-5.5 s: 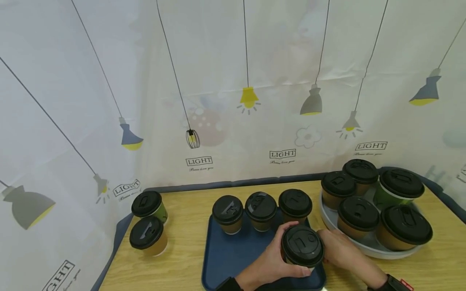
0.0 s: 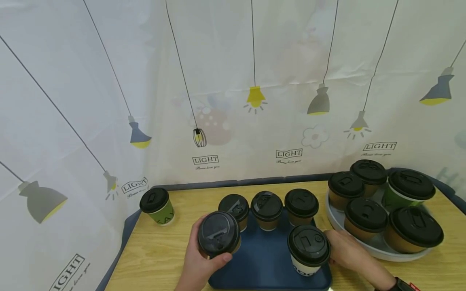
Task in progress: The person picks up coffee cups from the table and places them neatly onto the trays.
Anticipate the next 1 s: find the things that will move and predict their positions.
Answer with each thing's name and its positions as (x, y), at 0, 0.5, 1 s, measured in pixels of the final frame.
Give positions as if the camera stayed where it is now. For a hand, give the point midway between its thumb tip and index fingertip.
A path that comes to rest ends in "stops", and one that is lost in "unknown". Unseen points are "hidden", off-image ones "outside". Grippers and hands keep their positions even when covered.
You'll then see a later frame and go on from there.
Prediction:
brown coffee cup with black lid: (220, 236) (249, 240) (266, 246)
left hand: (222, 224) (248, 226) (264, 232)

